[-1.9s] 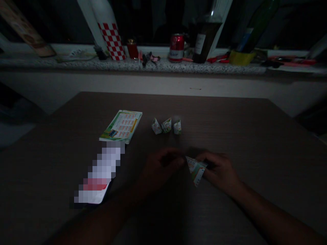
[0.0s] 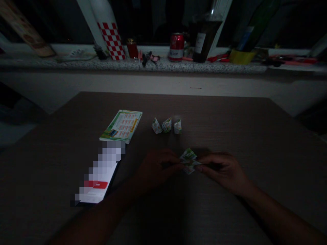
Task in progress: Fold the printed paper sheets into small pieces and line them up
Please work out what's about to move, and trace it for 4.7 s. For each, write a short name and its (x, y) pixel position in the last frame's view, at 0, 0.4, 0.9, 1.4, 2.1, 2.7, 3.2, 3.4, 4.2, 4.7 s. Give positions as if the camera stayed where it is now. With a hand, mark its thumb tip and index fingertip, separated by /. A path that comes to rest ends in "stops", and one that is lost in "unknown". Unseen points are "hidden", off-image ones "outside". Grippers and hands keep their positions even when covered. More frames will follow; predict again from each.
folded printed paper sheet: (189, 161) (190, 166) (190, 173) (188, 168) (190, 176) (193, 175) (192, 169) stops
left hand: (183, 166)/(184, 166) (184, 170)/(185, 171) (191, 177)/(194, 166) (186, 166)/(184, 168) (186, 167)/(188, 170) (186, 171)/(191, 165) (187, 168)/(188, 168) (188, 168)/(190, 168) (186, 169)/(188, 167) (189, 173)/(192, 173)
right hand: (197, 168)/(195, 168) (197, 171)/(200, 174) (197, 179)/(200, 182) (193, 170)/(189, 159) (193, 170)/(190, 173) (192, 163)/(188, 160) (194, 167)/(190, 166) (192, 167)/(190, 168) (194, 167)/(192, 169) (195, 174)/(195, 174)

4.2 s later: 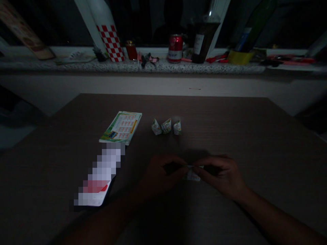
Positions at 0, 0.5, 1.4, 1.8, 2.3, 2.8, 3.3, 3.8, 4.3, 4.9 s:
folded printed paper sheet: (193, 174) (193, 173) (196, 174) (196, 174) (194, 174) (193, 176) (194, 173) (197, 174) (201, 175) (196, 169)
left hand: (186, 170)/(188, 168) (189, 175)/(192, 175) (188, 178)/(194, 181) (184, 178)/(190, 180) (189, 177)/(192, 177) (188, 179)/(190, 177) (189, 180)/(191, 178) (193, 184)/(191, 183) (185, 177)/(185, 177) (186, 169)/(189, 171)
right hand: (194, 169)/(192, 170) (196, 176)/(196, 176) (201, 176)/(202, 180) (206, 173)/(207, 178) (200, 177)/(199, 176) (198, 178)/(197, 181) (198, 179)/(198, 181) (196, 182)/(198, 186) (210, 170)/(211, 174) (199, 171)/(199, 169)

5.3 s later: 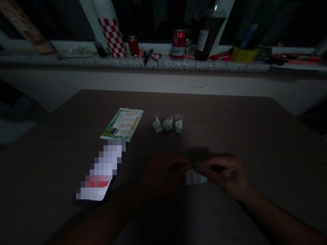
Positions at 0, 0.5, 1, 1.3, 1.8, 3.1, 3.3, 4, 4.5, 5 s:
folded printed paper sheet: (195, 175) (193, 172) (194, 166) (197, 171) (201, 165) (194, 171) (193, 172) (191, 165) (193, 163) (192, 167)
left hand: (187, 167)/(192, 167) (182, 165)/(186, 166) (186, 169)/(188, 168) (188, 172)/(189, 173) (182, 169)/(183, 169) (189, 165)/(188, 173) (189, 167)/(189, 172) (187, 161)/(185, 151) (191, 178)/(192, 174) (187, 179)/(189, 176)
right hand: (196, 170)/(195, 170) (196, 170)/(194, 171) (196, 169)/(194, 168) (194, 173)/(191, 175) (209, 163)/(208, 164) (195, 164)/(199, 168) (193, 164)/(193, 164) (197, 160)/(196, 156) (196, 157)/(195, 160) (193, 170)/(189, 173)

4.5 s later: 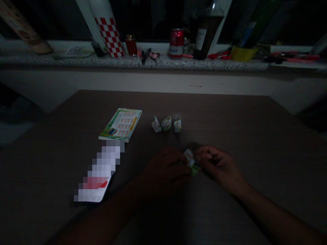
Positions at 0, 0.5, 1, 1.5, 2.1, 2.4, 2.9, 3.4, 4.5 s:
folded printed paper sheet: (192, 163) (191, 166) (190, 161) (187, 162) stops
left hand: (190, 178)/(191, 174) (186, 179)/(188, 176) (186, 177)/(189, 168) (184, 169)/(186, 165) (181, 167)/(181, 164) (180, 165)/(180, 163) (179, 164)/(178, 161) (178, 159)/(177, 159) (179, 156)/(176, 158)
right hand: (195, 157)/(194, 160) (192, 170)/(189, 172) (201, 170)/(187, 160) (195, 169)/(188, 165) (194, 166)/(189, 164) (194, 167)/(189, 164) (194, 165)/(191, 163) (193, 160)/(193, 162) (189, 157)/(192, 161)

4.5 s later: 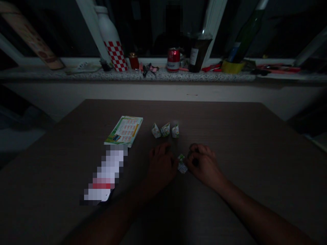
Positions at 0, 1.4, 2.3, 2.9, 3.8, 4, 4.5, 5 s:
folded printed paper sheet: (182, 164) (180, 163) (180, 162) (180, 158) (178, 157) (180, 154) (180, 156) (181, 157)
left hand: (177, 160)/(174, 161) (175, 157)/(170, 158) (180, 159)/(177, 152) (175, 154)/(167, 157) (173, 163)/(176, 160) (175, 162)/(178, 159) (177, 157)/(173, 160) (181, 160)/(174, 153)
right hand: (186, 160)/(189, 164) (182, 159)/(184, 154) (182, 160)/(184, 149) (188, 152)/(183, 147) (185, 164)/(184, 160) (186, 158)/(186, 161) (183, 156)/(188, 162) (184, 156)/(193, 153)

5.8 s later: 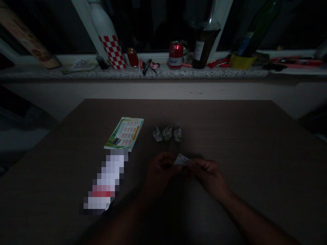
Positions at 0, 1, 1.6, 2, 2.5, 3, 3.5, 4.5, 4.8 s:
folded printed paper sheet: (182, 161) (186, 163) (187, 164) (186, 166) (187, 171) (188, 173) (189, 173) stops
left hand: (183, 167)/(175, 160) (183, 171)/(183, 156) (183, 173)/(182, 157) (178, 167)/(183, 160) (180, 167)/(183, 166) (182, 168)/(184, 169) (183, 169)/(184, 171) stops
right hand: (187, 164)/(184, 172) (185, 166)/(189, 173) (187, 169)/(184, 162) (189, 168)/(186, 162) (185, 172)/(186, 167) (187, 173)/(185, 168) (188, 175)/(185, 167) (187, 175)/(186, 169) (187, 177)/(186, 170)

